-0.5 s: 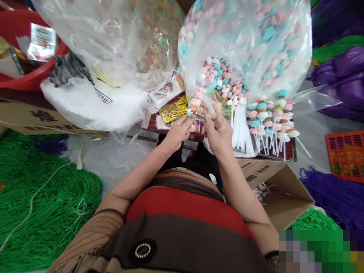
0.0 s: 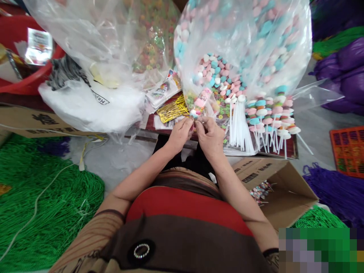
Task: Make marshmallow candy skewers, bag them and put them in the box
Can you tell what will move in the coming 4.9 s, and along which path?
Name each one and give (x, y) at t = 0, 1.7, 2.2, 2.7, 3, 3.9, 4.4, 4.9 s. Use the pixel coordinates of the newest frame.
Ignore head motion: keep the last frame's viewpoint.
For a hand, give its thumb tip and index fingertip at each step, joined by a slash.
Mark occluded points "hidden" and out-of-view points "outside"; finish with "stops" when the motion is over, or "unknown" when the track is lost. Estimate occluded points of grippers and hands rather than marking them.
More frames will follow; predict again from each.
bagged marshmallow skewer: (201, 101) (210, 122) (215, 117) (210, 118) (230, 135) hidden hidden hidden
clear printed candy bag: hidden hidden hidden hidden (195, 122) (195, 122) (195, 122) (220, 136)
left hand: (197, 113)/(189, 127) (193, 119)/(197, 148) unknown
right hand: (196, 120)/(196, 122) (209, 112)/(206, 118) (220, 113)/(214, 117) (228, 120)/(225, 126) (261, 134)/(242, 132) (292, 159)/(295, 155) (225, 135)/(218, 132) (228, 130)/(223, 131)

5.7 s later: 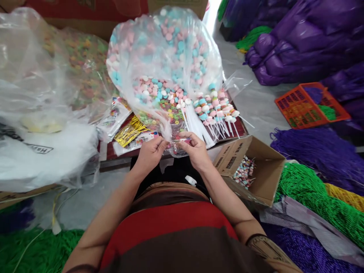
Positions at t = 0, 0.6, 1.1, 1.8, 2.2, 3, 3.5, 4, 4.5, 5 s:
marshmallow skewer with blue top: hidden hidden (221, 101) (205, 117) (195, 134) (185, 144) (185, 145) (176, 139) (173, 136) (164, 137)
clear printed candy bag: (173, 142) (173, 134) (164, 130) (158, 131) (159, 140) (163, 147) (160, 147) (146, 129) (152, 119) (138, 126)
left hand: (170, 140)/(161, 150) (162, 135)/(161, 145) (159, 134)/(158, 139) (151, 135)/(155, 136) (150, 143)/(155, 143) (157, 146)/(160, 144) (150, 133)/(167, 139) (159, 134)/(162, 134) (172, 139)/(173, 138) (150, 122)/(165, 129)
right hand: (178, 140)/(179, 137) (203, 117)/(202, 126) (220, 109)/(219, 110) (221, 128)/(219, 129) (216, 138)/(215, 137) (209, 146)/(209, 144) (204, 147)/(203, 147) (193, 153)/(192, 152) (189, 154)/(186, 154) (183, 153)/(181, 153)

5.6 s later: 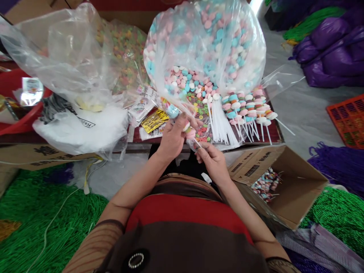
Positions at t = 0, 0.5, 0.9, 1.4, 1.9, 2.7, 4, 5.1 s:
marshmallow skewer with blue top: (181, 121) (177, 124) (178, 121) (180, 121) (178, 121) (192, 113) (190, 130) (182, 116)
clear printed candy bag: (168, 108) (170, 116) (170, 110) (176, 112) (176, 117) (190, 110) (190, 129) (182, 115)
left hand: (191, 113)/(193, 127) (163, 95)/(172, 98) (182, 98)/(180, 119) (175, 105)/(185, 110) (204, 129)/(194, 139) (199, 133)/(191, 140) (206, 137)/(203, 147) (176, 127)/(174, 133)
right hand: (199, 146)/(194, 147) (196, 150)/(191, 146) (197, 147)/(192, 150) (197, 144)/(190, 149) (199, 143)/(191, 150) (201, 139)/(195, 145) (216, 136)/(211, 135) (174, 119)/(175, 116)

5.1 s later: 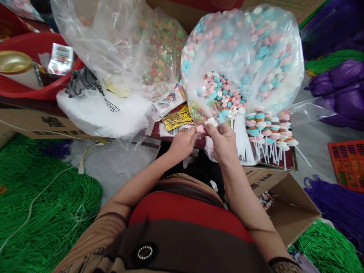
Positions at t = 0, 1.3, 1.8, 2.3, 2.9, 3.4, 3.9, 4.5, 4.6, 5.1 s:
marshmallow skewer with blue top: (212, 122) (171, 103) (177, 102) (191, 104) (213, 117) (208, 107) (209, 131) (198, 140) (199, 138) (199, 154)
clear printed candy bag: (213, 121) (171, 101) (177, 99) (192, 102) (215, 115) (210, 104) (209, 132) (198, 141) (199, 140) (199, 157)
gold twist tie: hidden (193, 115) (189, 114) (188, 121) (199, 131) (199, 120) (199, 122) (198, 125) (199, 125) (199, 134)
left hand: (201, 131)/(196, 136) (174, 108)/(174, 120) (179, 114)/(178, 122) (188, 116)/(184, 127) (198, 129)/(193, 141) unknown
right hand: (206, 123)/(205, 120) (200, 118)/(198, 124) (192, 116)/(189, 119) (191, 121)/(189, 125) (199, 132)/(195, 132) (199, 121)/(198, 123) unknown

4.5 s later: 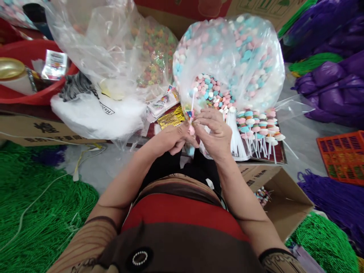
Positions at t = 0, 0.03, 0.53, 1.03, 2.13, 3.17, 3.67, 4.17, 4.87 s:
marshmallow skewer with blue top: (191, 136) (192, 135) (193, 151) (278, 172) hidden hidden hidden hidden hidden
clear printed candy bag: (191, 138) (192, 137) (193, 153) (277, 174) hidden hidden hidden hidden hidden
gold twist tie: (191, 123) (191, 123) (192, 131) hidden hidden hidden hidden hidden hidden
marshmallow skewer with pale pink top: hidden hidden hidden hidden (267, 111) (206, 98) (217, 98) (216, 110) (235, 110)
clear printed candy bag: (183, 130) (183, 130) (183, 130) (183, 130) (183, 130) (194, 126) (216, 126) (212, 129) (209, 126)
left hand: (187, 114)/(192, 144) (189, 115)/(191, 144) (191, 143)/(199, 146) (204, 144)/(213, 142) (185, 132)/(184, 130) (194, 117)/(195, 105) unknown
right hand: (194, 123)/(190, 127) (193, 122)/(189, 127) (194, 128)/(194, 133) (286, 162)/(285, 165) (258, 128)/(256, 134) (200, 116)/(199, 122) (207, 122)/(208, 115) (210, 125)/(210, 131) (223, 121)/(216, 132)

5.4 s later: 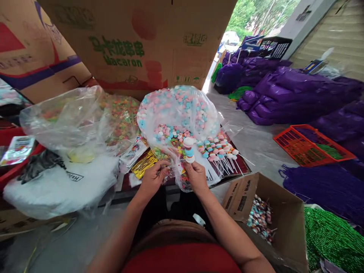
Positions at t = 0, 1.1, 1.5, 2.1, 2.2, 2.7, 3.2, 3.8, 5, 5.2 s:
marshmallow skewer with pale pink top: (189, 150) (203, 152) (193, 150) (189, 152) (188, 152) (183, 156) (172, 162) (185, 154) (199, 172) (199, 176)
clear printed candy bag: (172, 165) (169, 172) (176, 173) (178, 176) (178, 176) (180, 179) (183, 184) (172, 172) stops
left hand: (169, 166)/(170, 167) (161, 166)/(163, 169) (167, 170)/(168, 171) (168, 172)/(170, 173) (168, 173)/(170, 173) (172, 175)/(173, 173) (177, 179)/(179, 179) (163, 167)/(163, 169) stops
right hand: (183, 162)/(187, 172) (199, 168)/(197, 171) (184, 168)/(186, 168) (186, 173)/(188, 174) (186, 174)/(188, 174) (181, 179)/(182, 176) (176, 185)/(180, 181) (186, 172)/(187, 170) (215, 174)/(214, 175) (214, 176)/(214, 176)

